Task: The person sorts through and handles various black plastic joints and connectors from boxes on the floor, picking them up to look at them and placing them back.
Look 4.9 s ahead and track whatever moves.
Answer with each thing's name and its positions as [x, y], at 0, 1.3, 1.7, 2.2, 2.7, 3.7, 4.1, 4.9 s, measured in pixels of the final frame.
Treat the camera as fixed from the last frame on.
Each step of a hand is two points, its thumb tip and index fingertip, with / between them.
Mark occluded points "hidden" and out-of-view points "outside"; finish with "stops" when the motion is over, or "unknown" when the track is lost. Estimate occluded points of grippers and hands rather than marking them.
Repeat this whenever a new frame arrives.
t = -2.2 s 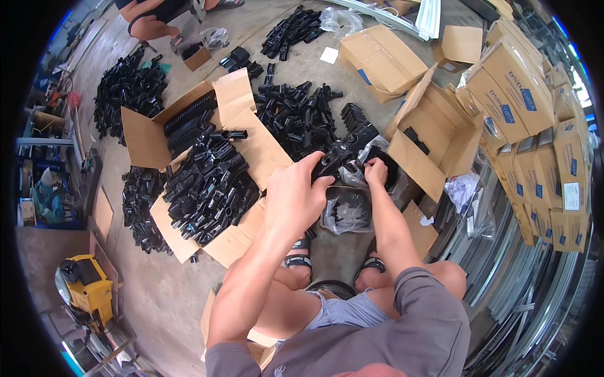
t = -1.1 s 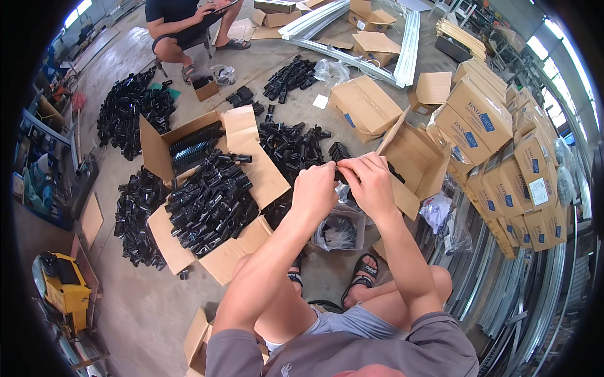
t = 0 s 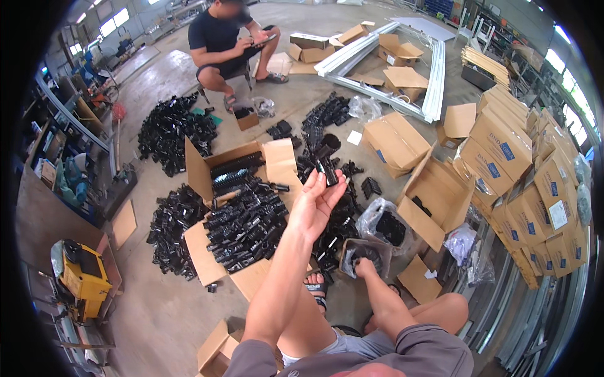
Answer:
black T-shaped pipe joint: [325, 160] [353, 158] [368, 158] [370, 158] [349, 162] [368, 169] [372, 169] [375, 172]
left hand: [322, 174]/[329, 169] [356, 177]/[359, 166] [368, 177]/[374, 167] [374, 178]/[375, 164] [355, 182]/[357, 173] [374, 192]/[365, 177] [375, 192]/[369, 179] [379, 195]/[366, 180]
right hand: [356, 264]/[356, 262] [345, 270]/[350, 267] [346, 265]/[352, 259] [351, 253]/[353, 242] [379, 193]/[382, 183] [380, 184]/[380, 179] [384, 186]/[384, 181] [383, 185]/[384, 182]

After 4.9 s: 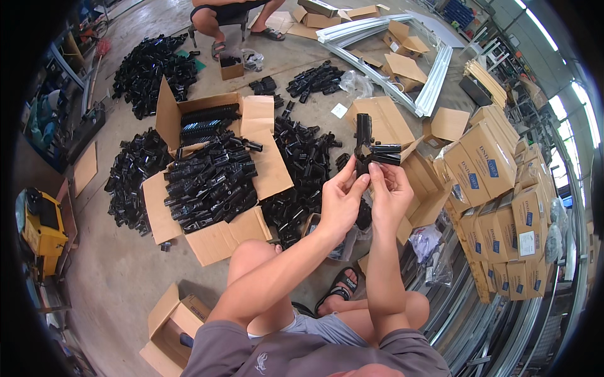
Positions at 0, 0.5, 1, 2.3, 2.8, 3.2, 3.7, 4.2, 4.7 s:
black T-shaped pipe joint: [368, 151] [370, 151] [374, 154] [383, 173] hidden hidden hidden hidden hidden
black T-shaped pipe joint: hidden hidden hidden hidden hidden hidden hidden [350, 170] [366, 159]
left hand: [367, 177]/[355, 157] [368, 175]/[363, 158] [371, 181]/[360, 157] [377, 197]/[368, 175] [388, 226]/[373, 196] [396, 244]/[396, 222] [365, 273]/[365, 261] [365, 261]/[364, 236] [378, 234]/[369, 199]
right hand: [374, 167]/[375, 164] [375, 171]/[376, 167] [378, 171]/[381, 167] [406, 174]/[395, 176] [329, 202]/[342, 206] [361, 170]/[352, 172] [357, 173]/[358, 171] [351, 176]/[359, 169] [370, 166]/[371, 161]

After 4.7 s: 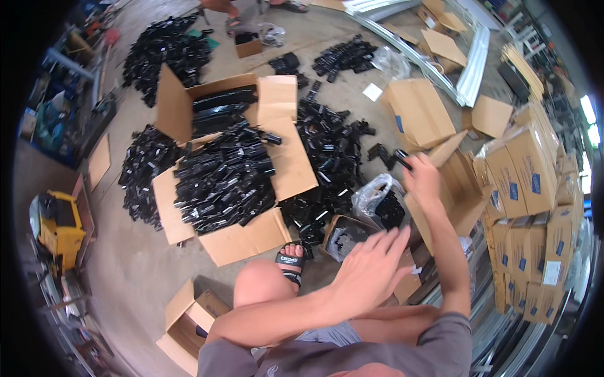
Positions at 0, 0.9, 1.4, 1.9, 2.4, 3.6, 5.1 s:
black T-shaped pipe joint: [403, 159] [416, 259] [430, 230] [423, 231] [419, 228] [405, 214] [378, 191]
left hand: [407, 269]/[404, 227] [417, 256]/[426, 262] [424, 235]/[427, 232] [413, 247]/[415, 243] [413, 248]/[416, 234] [409, 233]/[404, 221] [372, 207]/[371, 189]
right hand: [406, 168]/[408, 162] [437, 264]/[438, 254] [458, 249]/[458, 245] [446, 246]/[447, 241] [445, 244]/[448, 240] [441, 226]/[439, 215] [409, 213]/[406, 209]

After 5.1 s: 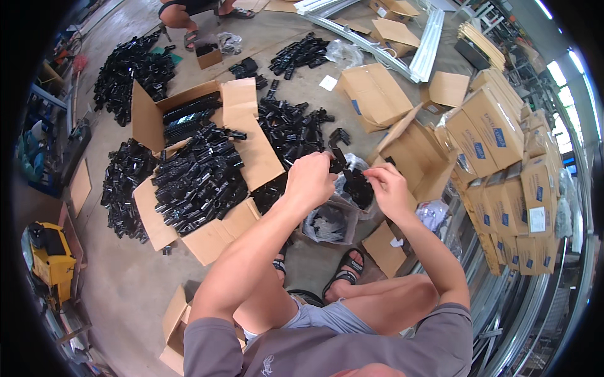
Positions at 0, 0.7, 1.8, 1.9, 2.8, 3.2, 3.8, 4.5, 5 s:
black T-shaped pipe joint: [336, 162] [369, 184] [351, 170] [351, 167] [370, 175] [371, 175] [366, 161] [354, 163] [367, 162]
left hand: [333, 177]/[329, 161] [348, 204]/[354, 166] [355, 190]/[347, 168] [355, 187]/[345, 165] [359, 174]/[356, 167] [359, 176]/[358, 174] [349, 170]/[359, 159] [330, 175]/[343, 154] [337, 174]/[350, 152]
right hand: [371, 179]/[367, 176] [366, 202]/[365, 193] [395, 191]/[398, 186] [396, 190]/[399, 184] [390, 190]/[393, 178] [390, 190]/[394, 178] [327, 222]/[329, 221] [313, 224]/[313, 222] [316, 218]/[318, 218]

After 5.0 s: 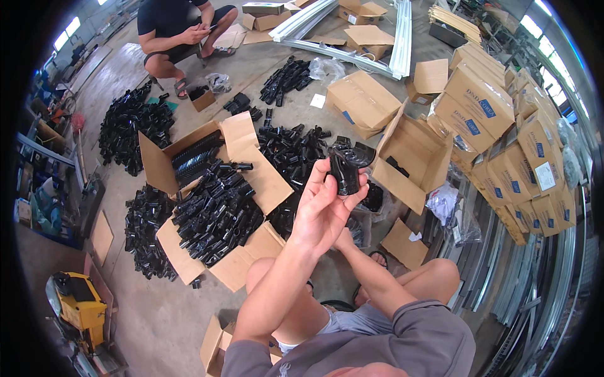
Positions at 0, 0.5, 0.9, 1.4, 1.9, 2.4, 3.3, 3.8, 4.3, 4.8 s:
black T-shaped pipe joint: [347, 164] [351, 171] [376, 179] [380, 183] [382, 184] [379, 188] stops
left hand: [324, 180]/[333, 159] [351, 194]/[341, 175] [376, 205]/[362, 186] [378, 208]/[366, 191] [376, 206]/[366, 192] [377, 212]/[365, 195] unknown
right hand: [331, 231]/[333, 231] [383, 187]/[383, 179] [391, 191]/[391, 180] [392, 198]/[396, 187] [396, 199]/[402, 191] [387, 199]/[392, 191] [389, 201]/[394, 194] stops

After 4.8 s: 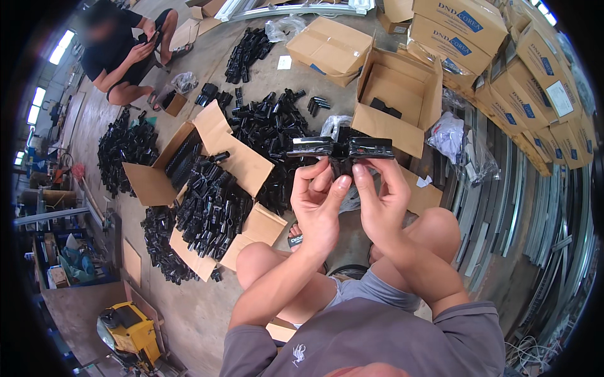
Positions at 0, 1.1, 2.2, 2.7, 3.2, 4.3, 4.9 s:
black T-shaped pipe joint: [341, 153] [340, 152] [342, 154] [297, 149] [317, 140] [314, 158] [316, 163]
black joint half-shell: hidden hidden hidden [382, 100] [387, 111] [346, 145] [349, 161]
left hand: [345, 180]/[326, 162] [345, 180]/[327, 164] [347, 182]/[328, 165] [306, 171]/[300, 151] [328, 167]/[325, 144] [330, 174]/[319, 147] [329, 176]/[318, 145]
right hand: [352, 167]/[359, 155] [353, 167]/[356, 157] [351, 161]/[360, 154] [403, 111]/[400, 109] [396, 116]/[400, 115] [378, 153]/[365, 140] [355, 187]/[349, 153]

